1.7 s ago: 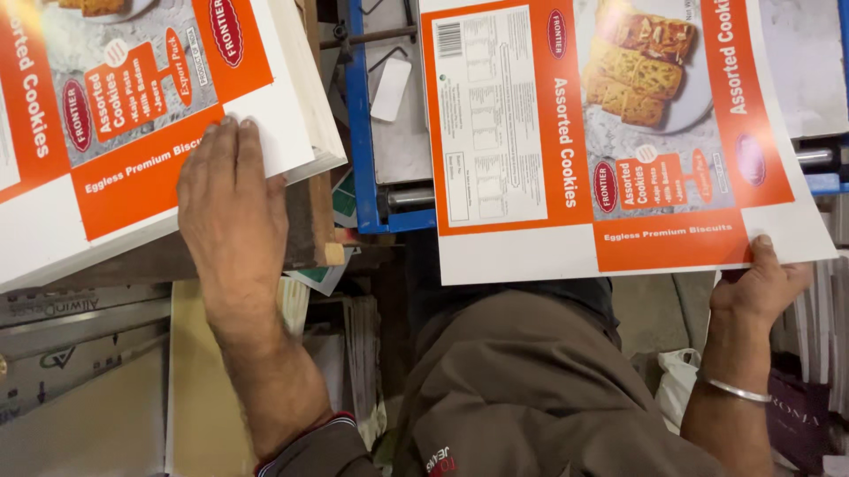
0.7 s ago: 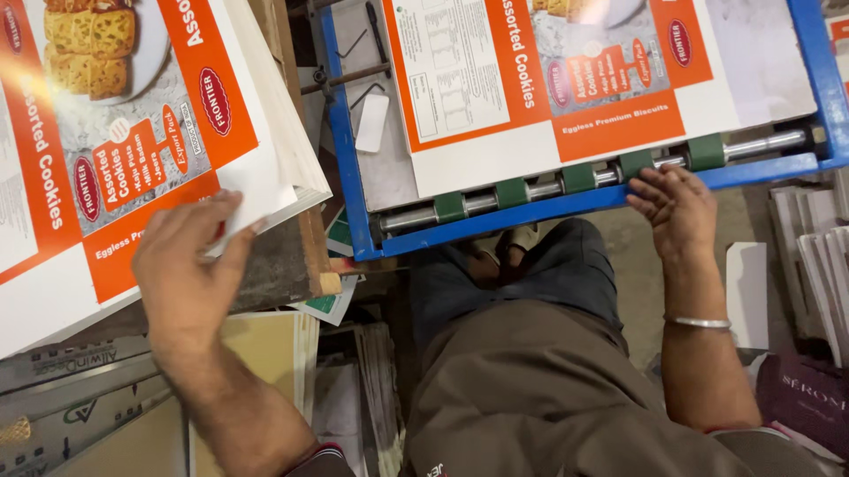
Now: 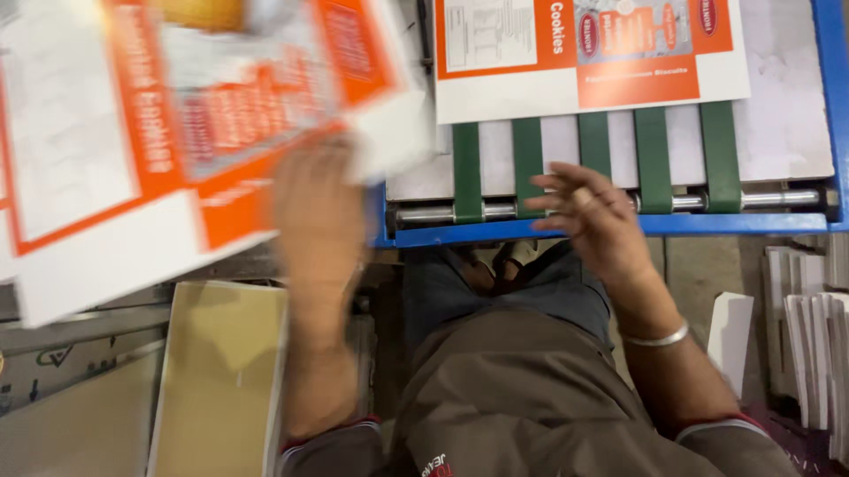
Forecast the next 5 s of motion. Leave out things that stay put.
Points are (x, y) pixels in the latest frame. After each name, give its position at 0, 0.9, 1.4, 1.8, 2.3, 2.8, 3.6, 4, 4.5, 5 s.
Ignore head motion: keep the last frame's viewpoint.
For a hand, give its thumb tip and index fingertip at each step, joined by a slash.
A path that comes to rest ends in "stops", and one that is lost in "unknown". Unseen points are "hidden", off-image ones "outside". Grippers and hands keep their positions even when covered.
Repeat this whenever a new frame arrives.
orange and white printed cookie box sheet: (179, 93) (601, 78) (592, 122) (590, 71) (537, 57) (537, 57) hidden hidden hidden hidden
orange and white printed cookie box sheet: hidden (123, 99) (128, 90) (125, 99) (132, 124) (291, 118) (577, 72) (567, 123) (596, 90) (600, 30)
orange and white printed cookie box sheet: hidden hidden hidden hidden hidden (14, 201) (113, 106) (126, 89) (131, 95) (129, 101)
left hand: (346, 179)/(338, 139) (280, 172)/(269, 154) (268, 171)/(263, 156) (278, 178)/(266, 171) (262, 186)/(252, 145) (523, 209)/(495, 147) (290, 138)/(263, 129) (305, 171)/(282, 151) (298, 186)/(278, 167) (313, 206)/(287, 180)
right hand: (580, 192)/(557, 166) (786, 174)/(814, 153) (774, 252)/(794, 226) (755, 172)/(772, 151) (663, 187)/(647, 180) (544, 154)/(528, 127) (770, 171)/(798, 153) (752, 254)/(779, 227) (745, 191)/(769, 170) (697, 196)/(691, 187)

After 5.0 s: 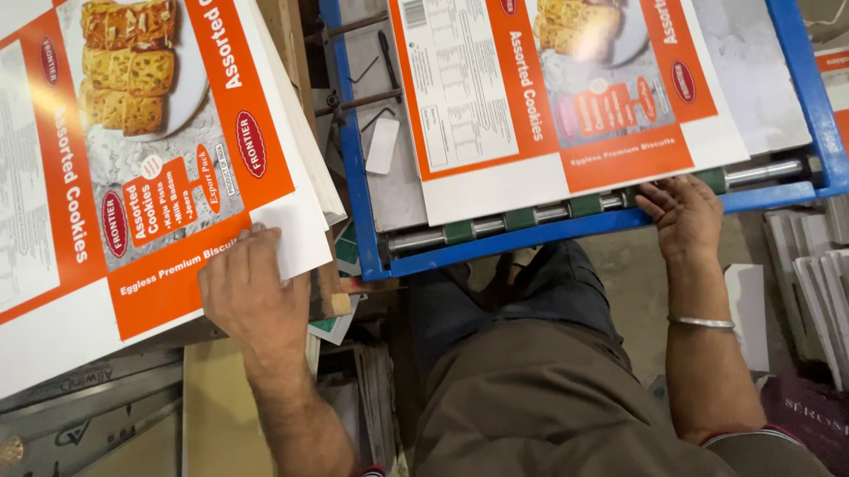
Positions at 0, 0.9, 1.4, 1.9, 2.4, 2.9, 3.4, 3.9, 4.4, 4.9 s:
orange and white printed cookie box sheet: (106, 179) (238, 152) (515, 92) (538, 151) (526, 109) (558, 21) (558, 21) (558, 21) hidden hidden
orange and white printed cookie box sheet: hidden (16, 208) (16, 208) (91, 180) (90, 172) (88, 167) (70, 149) (313, 118) (563, 60) (569, 139)
orange and white printed cookie box sheet: hidden hidden hidden hidden hidden hidden (229, 155) (229, 155) (77, 166) (82, 160)
left hand: (301, 250)/(272, 230) (439, 250)/(424, 208) (301, 234)/(269, 196) (275, 230)/(264, 208) (274, 235)/(261, 216) (247, 256)/(228, 222) (186, 228)/(171, 202) (438, 276)/(407, 221) (262, 228)/(248, 193) (259, 233)/(247, 213)
right hand: (680, 176)/(673, 168) (507, 227)/(481, 205) (711, 138)/(732, 106) (742, 238)/(762, 209) (719, 169)/(735, 143) (676, 181)/(670, 172) (613, 177)/(600, 161) (562, 163)/(556, 136) (739, 137)/(770, 111) (754, 225)/(770, 199)

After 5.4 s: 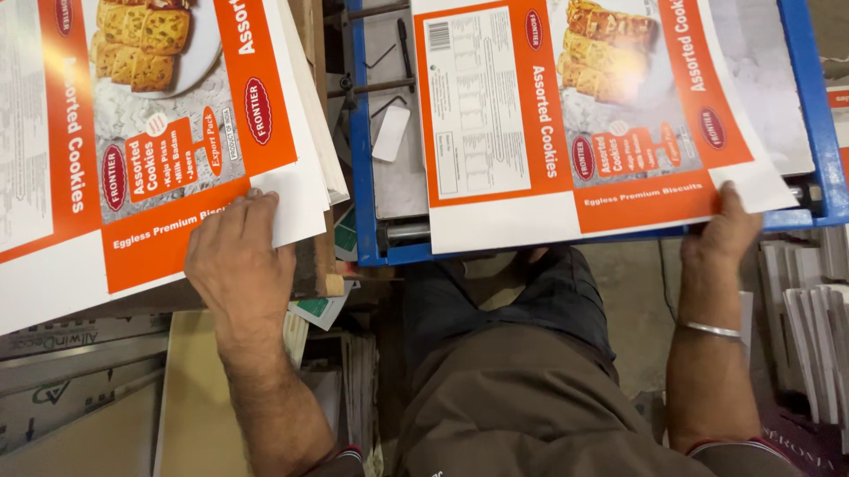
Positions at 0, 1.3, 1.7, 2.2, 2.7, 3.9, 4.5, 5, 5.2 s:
orange and white printed cookie box sheet: (577, 103) (613, 26) hidden hidden hidden hidden hidden hidden hidden
orange and white printed cookie box sheet: (109, 133) (359, 101) (573, 66) (586, 148) (583, 119) (544, 48) (544, 48) hidden hidden
orange and white printed cookie box sheet: hidden (74, 151) (74, 151) (105, 140) (120, 139) (280, 139) (515, 83) (601, 96) (589, 133)
orange and white printed cookie box sheet: hidden hidden hidden hidden hidden (25, 198) (25, 198) (102, 133) (104, 115)
left hand: (283, 224)/(270, 194) (475, 265)/(451, 209) (292, 208)/(271, 173) (276, 205)/(262, 188) (283, 212)/(270, 201) (514, 249)/(487, 189) (388, 285)/(356, 233) (272, 194)/(267, 176) (274, 195)/(268, 180)
right hand: (727, 182)/(738, 161) (578, 176)/(571, 146) (734, 157)/(755, 131) (745, 253)/(769, 228) (752, 205)/(771, 179) (534, 222)/(517, 180) (692, 129)/(701, 99) (759, 199)/(780, 170) (745, 240)/(771, 212)

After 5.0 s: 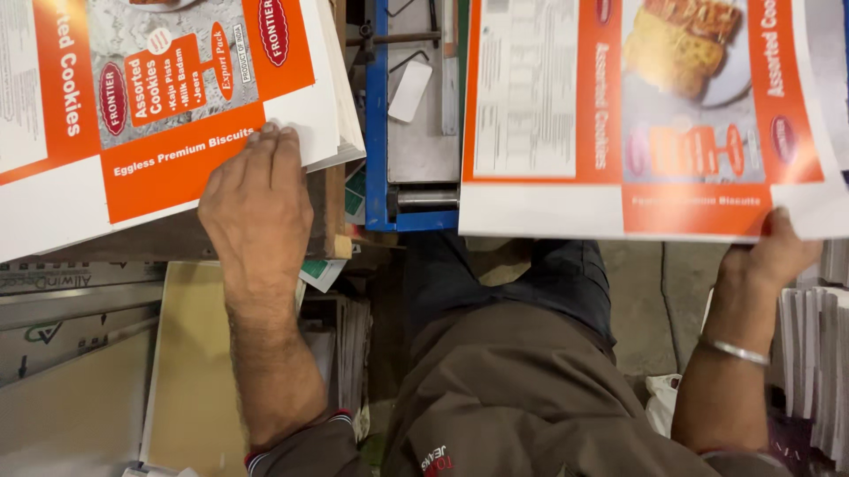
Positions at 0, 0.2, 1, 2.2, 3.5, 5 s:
orange and white printed cookie box sheet: (634, 86) (616, 125) (611, 51) outside hidden hidden
orange and white printed cookie box sheet: (106, 66) (109, 45) (125, 45) (92, 37) (610, 121) outside
orange and white printed cookie box sheet: hidden hidden hidden (215, 79) (118, 63) (208, 40)
left hand: (288, 156)/(284, 135) (290, 156)/(285, 140) (300, 170)/(295, 144) (167, 137)/(160, 119) (289, 177)/(285, 159) (377, 172)/(360, 141)
right hand: (777, 211)/(803, 183) (756, 250)/(787, 226) (703, 174)/(700, 169) (620, 195)/(605, 180) (778, 236)/(800, 215) (578, 201)/(553, 173)

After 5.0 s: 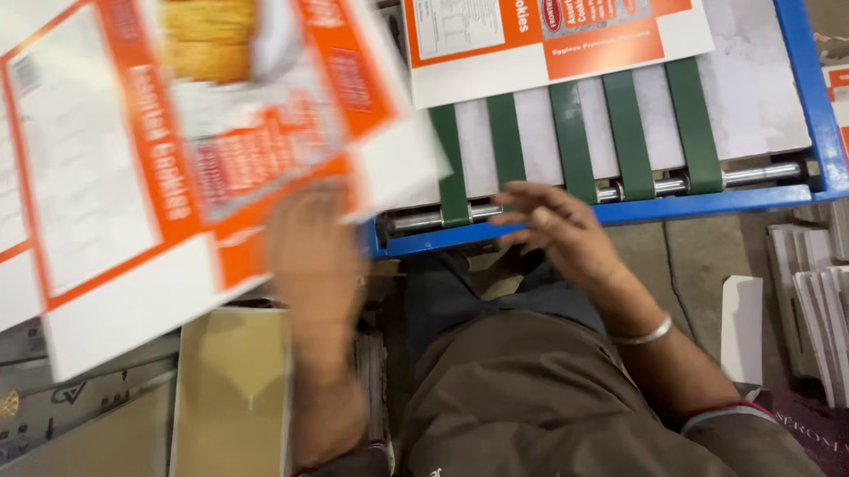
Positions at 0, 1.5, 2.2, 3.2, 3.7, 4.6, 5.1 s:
orange and white printed cookie box sheet: (192, 126) (569, 89) (548, 44) (548, 44) hidden hidden hidden
orange and white printed cookie box sheet: (13, 225) (122, 147) (113, 151) (519, 72) (591, 111) (558, 71) (544, 30)
left hand: (348, 213)/(328, 189) (272, 228)/(267, 214) (250, 245)/(230, 216) (318, 220)/(287, 182) (273, 205)/(266, 189) (267, 232)/(258, 204) (202, 225)/(195, 203)
right hand: (541, 211)/(517, 188) (728, 160)/(746, 136) (642, 181)/(635, 173) (695, 131)/(714, 102) (761, 205)/(783, 175) (681, 158)/(681, 147) (610, 181)/(597, 168)

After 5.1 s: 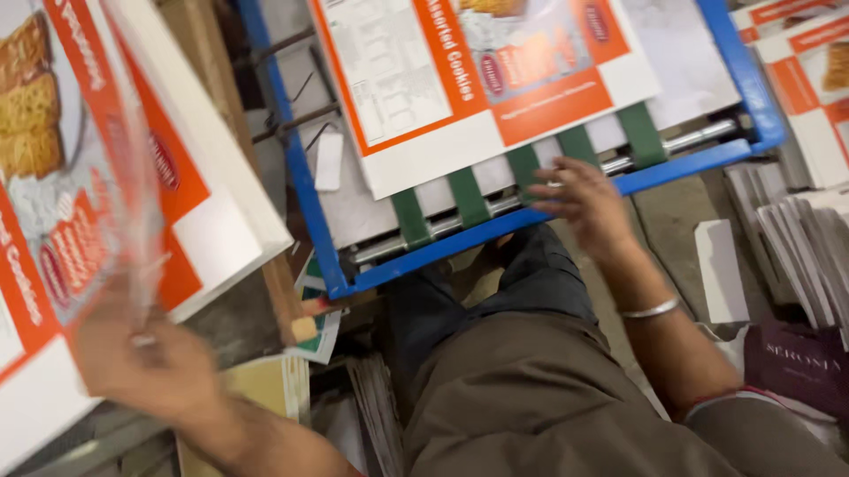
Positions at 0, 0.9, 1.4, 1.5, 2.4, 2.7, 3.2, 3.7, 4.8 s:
orange and white printed cookie box sheet: (40, 225) (497, 68) (516, 119) (516, 128) (495, 68) (476, 55) (476, 55) (476, 55) hidden
orange and white printed cookie box sheet: (186, 199) (186, 199) (31, 231) (30, 234) (42, 213) (33, 228) (89, 218) (430, 97) (514, 106)
left hand: (151, 296)/(140, 275) (222, 261)/(201, 233) (228, 263)/(208, 244) (224, 265)/(205, 246) (224, 276)/(200, 259) (218, 297)/(178, 267) (285, 247)/(263, 216) (318, 273)/(267, 234) (226, 255)/(203, 240)
right hand: (567, 172)/(553, 160) (669, 107)/(691, 73) (701, 183)/(716, 151) (698, 198)/(712, 168) (636, 129)/(635, 121) (623, 145)/(614, 143) (508, 184)/(483, 167) (606, 105)/(615, 77) (689, 163)/(705, 134)

